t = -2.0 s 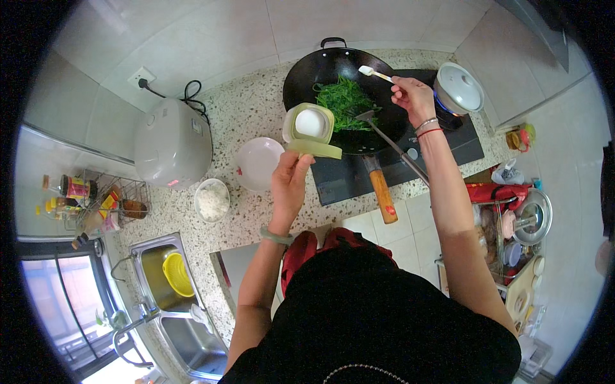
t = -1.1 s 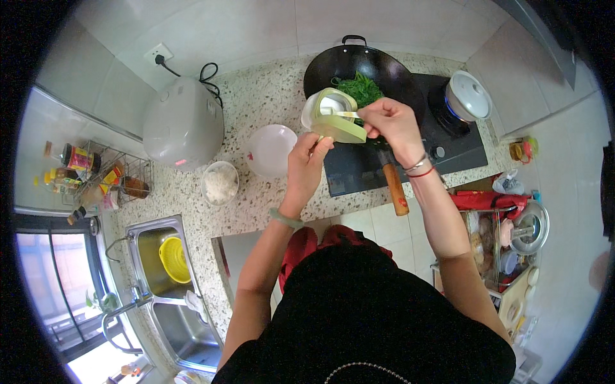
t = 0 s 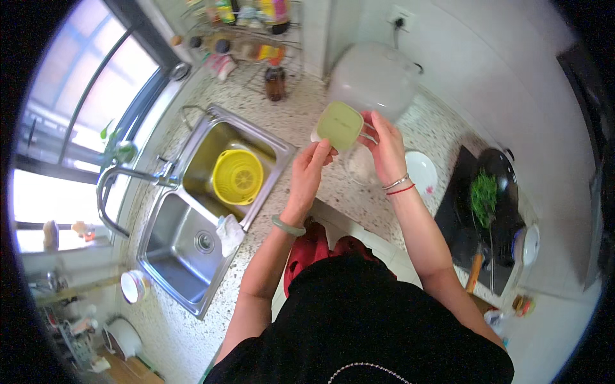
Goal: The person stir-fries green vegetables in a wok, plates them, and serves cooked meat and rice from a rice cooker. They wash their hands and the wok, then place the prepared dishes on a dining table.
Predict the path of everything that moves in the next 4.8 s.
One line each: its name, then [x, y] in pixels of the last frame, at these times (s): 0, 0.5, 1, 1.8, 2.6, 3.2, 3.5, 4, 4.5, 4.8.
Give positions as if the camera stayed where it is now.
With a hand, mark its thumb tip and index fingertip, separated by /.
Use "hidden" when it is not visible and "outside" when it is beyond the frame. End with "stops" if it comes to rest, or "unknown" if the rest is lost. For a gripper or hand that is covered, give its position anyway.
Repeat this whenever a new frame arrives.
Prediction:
seasoning box with green lid: [338, 128] [236, 86] [251, 71] [252, 75] hidden hidden hidden hidden hidden hidden
slotted metal spatula: [491, 248] [491, 248] [491, 248] [491, 248] [491, 248] [490, 245] [509, 239] [503, 231] [497, 223] [505, 236]
leafy green vegetables: [483, 198] [483, 198] [483, 198] [483, 198] [483, 198] [483, 198] [490, 202] [485, 203] [488, 204] [490, 210]
left hand: [324, 141]/[334, 148] [232, 100]/[245, 103] [246, 81]/[256, 85] [226, 97]/[245, 93] [476, 193]/[485, 197] [488, 225]/[487, 220] [471, 228]/[468, 221] [471, 239]/[466, 233] stops
right hand: [378, 114]/[363, 116] [267, 87]/[260, 99] [269, 75]/[262, 83] [280, 79]/[268, 86] [511, 247]/[502, 222] [484, 263]/[490, 257] [505, 260]/[509, 255] [504, 246]/[499, 251] [497, 235]/[493, 242] [505, 258]/[504, 255]

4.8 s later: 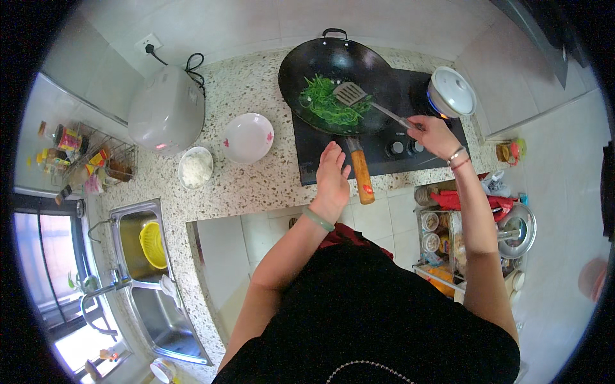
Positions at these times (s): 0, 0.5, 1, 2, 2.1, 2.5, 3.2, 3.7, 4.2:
slotted metal spatula: [381, 109] [374, 113] [406, 104] [376, 110] [373, 101] [399, 113] [388, 89] [380, 110] [367, 102]
leafy green vegetables: [333, 102] [337, 103] [334, 100] [338, 92] [342, 90] [336, 98] [350, 88] [344, 93] [342, 96]
left hand: [334, 147]/[333, 141] [334, 151]/[332, 145] [342, 150]/[339, 145] [338, 153]/[336, 151] [343, 153]/[342, 151] [339, 155]/[338, 154] [342, 154]/[343, 154] [350, 159]/[349, 157] [348, 158]/[354, 157]
right hand: [407, 131]/[408, 127] [401, 131]/[399, 124] [434, 116]/[434, 111] [402, 126]/[401, 118] [394, 116]/[393, 110] [430, 130]/[431, 123] [411, 101]/[410, 104] [397, 121]/[398, 117] [389, 118]/[390, 114]

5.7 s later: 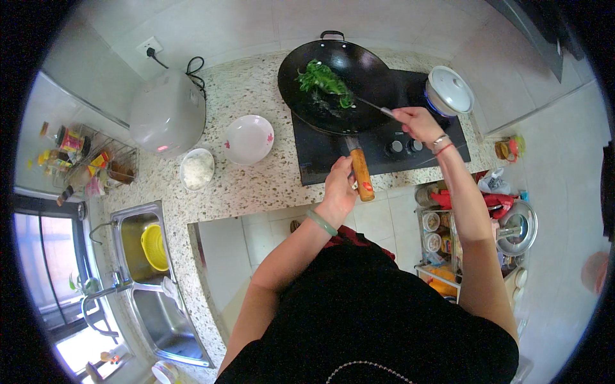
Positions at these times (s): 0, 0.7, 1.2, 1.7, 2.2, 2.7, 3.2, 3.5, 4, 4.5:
slotted metal spatula: [373, 106] [372, 103] [362, 99] [402, 105] [377, 85] [373, 115] [377, 95] [383, 105] [368, 91] [366, 97]
leafy green vegetables: [326, 83] [341, 85] [333, 92] [332, 94] [332, 94] [332, 93] [348, 90] [338, 101] [337, 98] [337, 88]
left hand: [346, 158]/[350, 157] [348, 160]/[349, 159] [348, 162]/[348, 158] [343, 160]/[342, 157] [340, 156]/[341, 155] [348, 155]/[349, 151] [345, 143]/[342, 139] [343, 148]/[341, 144] [361, 161]/[362, 159] [360, 162]/[363, 161]
right hand: [396, 113]/[393, 116] [389, 117]/[390, 113] [389, 110]/[390, 107] [434, 113]/[435, 108] [417, 99]/[414, 88] [389, 116]/[389, 118] [393, 106]/[394, 104] [413, 118]/[413, 111] [393, 108]/[388, 99] [387, 115]/[380, 106]

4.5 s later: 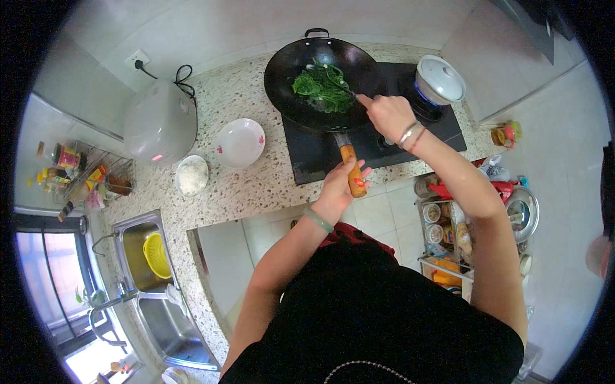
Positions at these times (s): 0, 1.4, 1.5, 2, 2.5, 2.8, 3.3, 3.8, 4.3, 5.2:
slotted metal spatula: [352, 93] [375, 94] [394, 102] [357, 89] [350, 102] [367, 102] [361, 123] [356, 132] stops
leafy green vegetables: [323, 86] [329, 97] [328, 98] [322, 91] [326, 92] stops
left hand: [351, 158]/[354, 158] [349, 163]/[351, 160] [348, 163]/[350, 160] [348, 161]/[350, 160] [349, 162]/[351, 160] [348, 162]/[350, 160] [343, 163]/[349, 163] [340, 170]/[354, 165] [372, 153]/[374, 153] [374, 143]/[370, 142]
right hand: [374, 110]/[366, 100] [422, 98]/[403, 91] [436, 115]/[419, 104] [387, 106]/[382, 97] [373, 111]/[368, 112] [385, 121]/[380, 105] [382, 158]/[377, 137] [387, 146]/[385, 146] [382, 140]/[392, 137] [379, 137]/[391, 134]

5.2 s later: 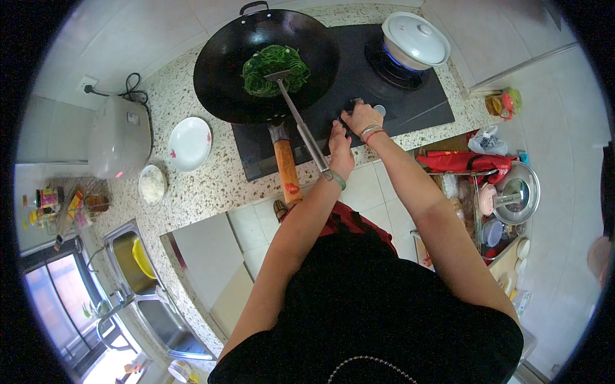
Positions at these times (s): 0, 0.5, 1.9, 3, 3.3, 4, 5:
round stove knob: [356, 106] [355, 107] [349, 119] [349, 119] [349, 119] [349, 119] hidden
white dish with pink flowers: [190, 144] [190, 144] [190, 144] [192, 143] [201, 141] [200, 142] [181, 155]
left hand: [337, 121]/[336, 119] [338, 120]/[340, 119] [347, 136]/[356, 122] [177, 170]/[182, 165] [182, 161]/[184, 159] [180, 161]/[182, 154] [103, 180]/[100, 171]
right hand: [344, 113]/[360, 108] [346, 110]/[359, 115] [400, 121]/[372, 125] [214, 134]/[220, 141] [221, 136]/[223, 139] [225, 139]/[226, 139] [107, 170]/[101, 155]

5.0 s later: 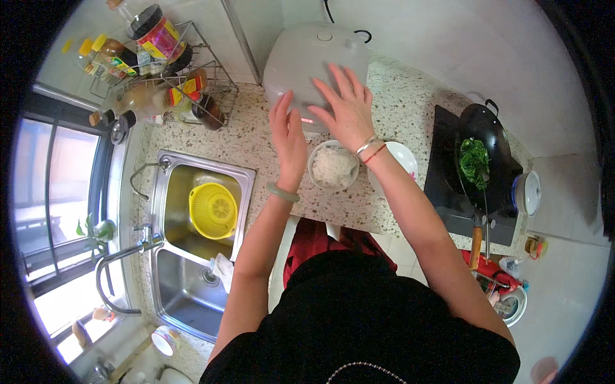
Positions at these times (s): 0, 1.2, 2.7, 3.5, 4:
rice cooker lid: [315, 72] [328, 4] [334, 4] stops
steamer tray with plate of meat: hidden [316, 62] [319, 66] [249, 152] [255, 149]
left hand: [295, 112]/[291, 94] [269, 38]/[270, 30] [268, 61]/[273, 61] [209, 159]/[213, 151] [220, 149]/[225, 143]
right hand: [318, 108]/[322, 84] outside [360, 64]/[365, 69] [291, 145]/[293, 139] [290, 147]/[287, 144]

